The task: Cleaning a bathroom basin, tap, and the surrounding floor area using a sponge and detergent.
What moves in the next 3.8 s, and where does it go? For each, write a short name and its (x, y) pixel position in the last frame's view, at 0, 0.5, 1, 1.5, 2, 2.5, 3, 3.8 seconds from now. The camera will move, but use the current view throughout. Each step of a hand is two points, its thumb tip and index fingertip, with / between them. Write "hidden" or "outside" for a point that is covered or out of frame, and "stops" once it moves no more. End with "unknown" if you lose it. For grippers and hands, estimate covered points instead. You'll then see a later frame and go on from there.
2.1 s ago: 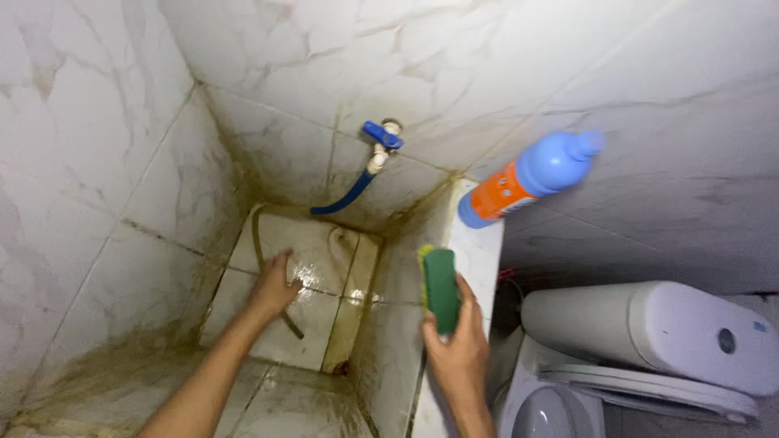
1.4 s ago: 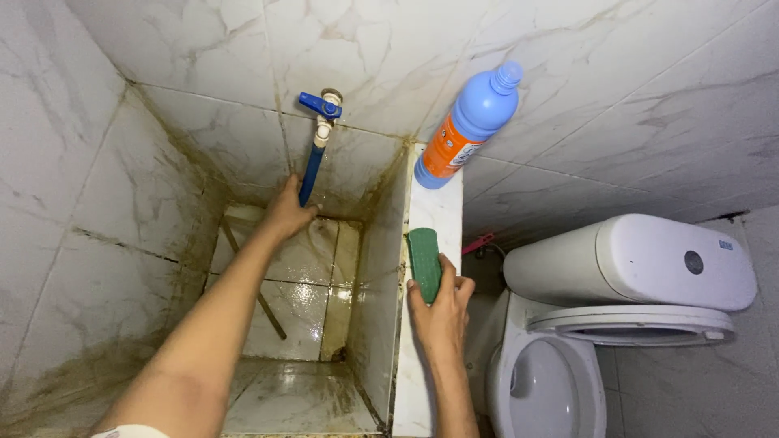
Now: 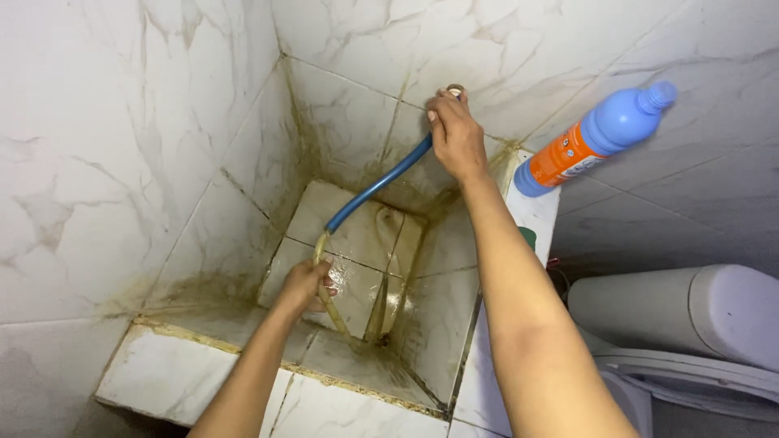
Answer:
blue and yellow hose: (326, 235) (326, 244) (299, 216) (299, 225) (313, 227) (324, 228) (330, 226) (348, 229)
left hand: (330, 261)/(332, 267) (325, 278)/(330, 287) (288, 247)/(298, 257) (281, 255)/(284, 253) (285, 263)/(281, 250) (285, 272)/(280, 261) (291, 273)/(284, 262) (346, 275)/(331, 258)
right hand: (433, 112)/(429, 106) (387, 290)/(394, 279) (371, 329)/(384, 313) (399, 313)/(408, 302) (400, 282)/(405, 284) (390, 292)/(383, 285) (403, 316)/(404, 315) (398, 283)/(411, 272)

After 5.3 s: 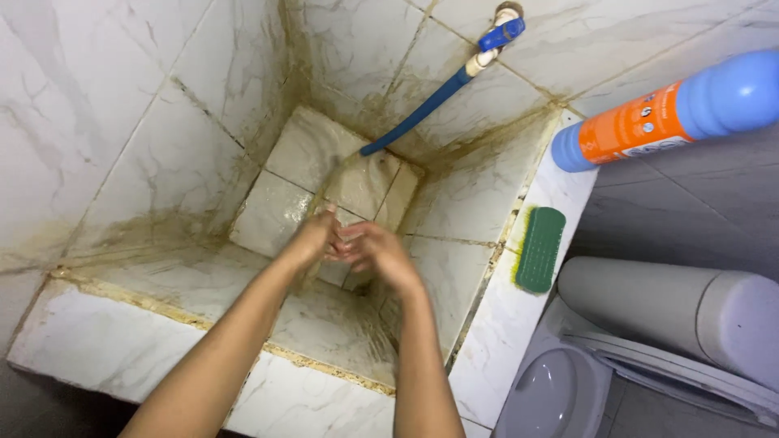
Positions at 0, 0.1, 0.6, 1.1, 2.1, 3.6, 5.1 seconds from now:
blue and yellow hose: (353, 158) (354, 162) (348, 168) (351, 169) (381, 153) (349, 160) (343, 179)
left hand: (331, 208)/(342, 231) (344, 218)/(348, 243) (369, 252)/(350, 279) (370, 260)/(347, 289) (404, 235)/(408, 230) (363, 194)/(386, 220) (257, 169)/(269, 184)
right hand: (359, 242)/(347, 230) (400, 220)/(393, 212) (430, 199)/(415, 207) (438, 198)/(425, 205) (440, 185)/(455, 166) (366, 138)/(369, 112) (248, 254)/(228, 234)

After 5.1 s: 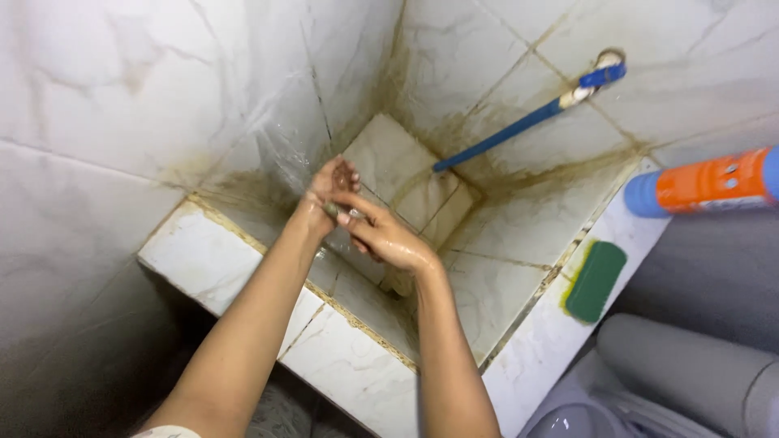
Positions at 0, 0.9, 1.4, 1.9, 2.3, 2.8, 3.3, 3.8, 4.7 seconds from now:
blue and yellow hose: (427, 173) (442, 188) (438, 175) (427, 167) (396, 184) (402, 207) (410, 208) (416, 217) (432, 220)
left hand: (343, 154)/(349, 169) (362, 250)/(365, 254) (389, 270)/(383, 264) (439, 259)/(453, 252) (418, 233)/(428, 219) (416, 265)/(423, 257) (434, 302)/(428, 282) (463, 276)/(449, 268) (472, 243)/(457, 240)
right hand: (337, 215)/(322, 196) (396, 308)/(379, 300) (447, 325)/(439, 309) (426, 299)/(422, 281) (419, 286)/(409, 274) (471, 287)/(458, 278) (468, 288)/(464, 285) (531, 259)/(506, 255) (538, 192)/(509, 203)

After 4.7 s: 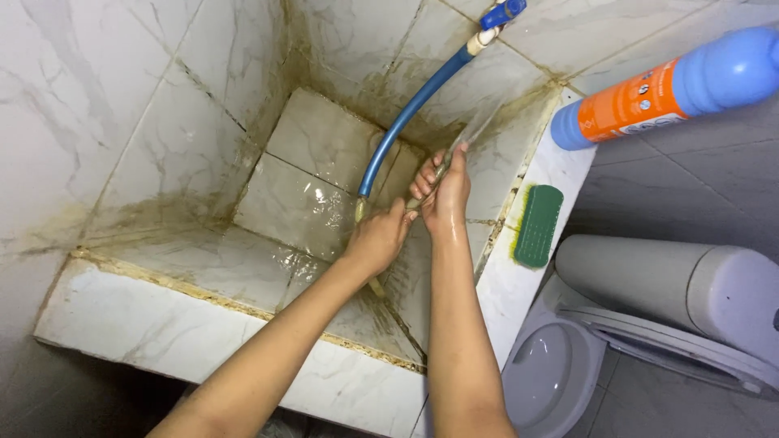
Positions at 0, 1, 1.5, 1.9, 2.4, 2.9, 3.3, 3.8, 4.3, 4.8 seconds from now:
blue detergent bottle with orange label: (667, 94) (667, 94) (667, 94) (667, 94) (667, 94) (667, 94) (667, 94) (624, 91) (467, 164) (473, 160)
blue and yellow hose: (362, 202) (330, 176) (324, 154) (351, 130) (342, 114) stops
blue tap handle: (503, 13) (503, 13) (503, 13) (504, 9) outside outside stops
left hand: (412, 214)/(398, 214) (384, 204)/(360, 193) (365, 191)/(348, 163) (370, 173)/(357, 161) (375, 176)/(367, 166) (452, 164)/(445, 146) (616, 139)/(629, 51) (594, 161)/(571, 97) (483, 200)/(447, 179) (494, 196)/(445, 182)
right hand: (467, 143)/(439, 163) (462, 144)/(445, 164) (509, 78)/(546, 61) (490, 28)/outside outside (496, 171)/(509, 125) (653, 106)/(726, 110) (614, 95)/(658, 59) (461, 129)/(468, 126) (470, 118)/(474, 123)

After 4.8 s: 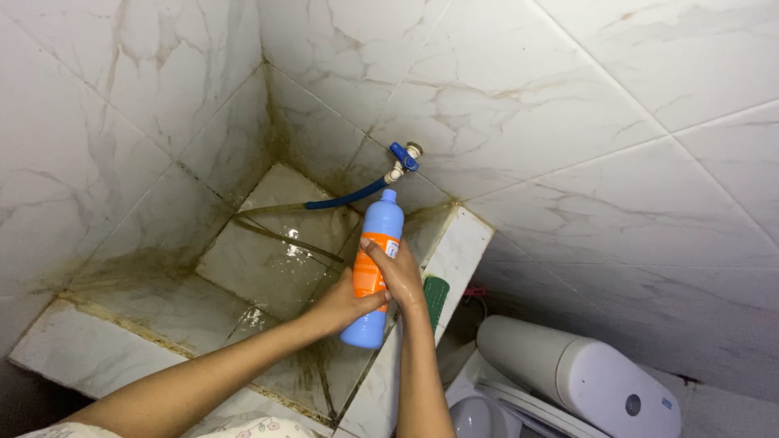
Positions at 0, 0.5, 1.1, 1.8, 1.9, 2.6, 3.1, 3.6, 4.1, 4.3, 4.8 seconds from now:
blue detergent bottle with orange label: (375, 268) (380, 266) (383, 262) (386, 262) (393, 261) (409, 248) (406, 254) (405, 257) (448, 254) (491, 243) (514, 244)
left hand: (388, 296)/(362, 277) (392, 296)/(369, 273) (392, 291)/(371, 272) (397, 289)/(378, 267) (401, 288)/(381, 267) (424, 273)/(402, 252) (422, 278)/(404, 260) (419, 284)/(400, 261) (440, 291)/(433, 250) (483, 261)/(481, 234) (497, 259)/(504, 225)
right hand: (367, 242)/(380, 240) (374, 238)/(386, 237) (380, 234)/(390, 235) (382, 233)/(393, 234) (389, 232)/(397, 232) (403, 215)/(413, 220) (398, 221)/(406, 227) (397, 223)/(407, 228) (444, 252)/(472, 245) (490, 244)/(527, 240) (509, 249)/(547, 252)

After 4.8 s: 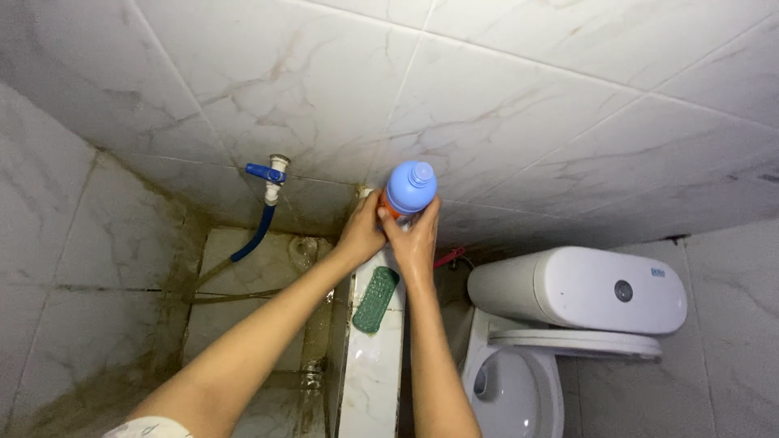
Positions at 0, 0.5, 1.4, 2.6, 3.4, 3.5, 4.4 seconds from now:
green scrub brush with yellow bristles: (375, 299) (371, 283) (298, 329) (255, 201) (254, 211) (256, 219) (296, 219)
blue detergent bottle with orange label: (404, 200) (389, 195) stops
left hand: (390, 223)/(381, 187) (308, 289)/(294, 259) (244, 382)/(235, 349) (230, 303)/(229, 278) (236, 306)/(237, 279) (238, 309)/(240, 285) (224, 305)/(226, 284)
right hand: (380, 210)/(423, 193) (343, 301)/(382, 278) (286, 364)/(308, 323) (272, 221)/(239, 191) (237, 217)/(269, 200) (244, 222)/(274, 204) (278, 235)/(287, 205)

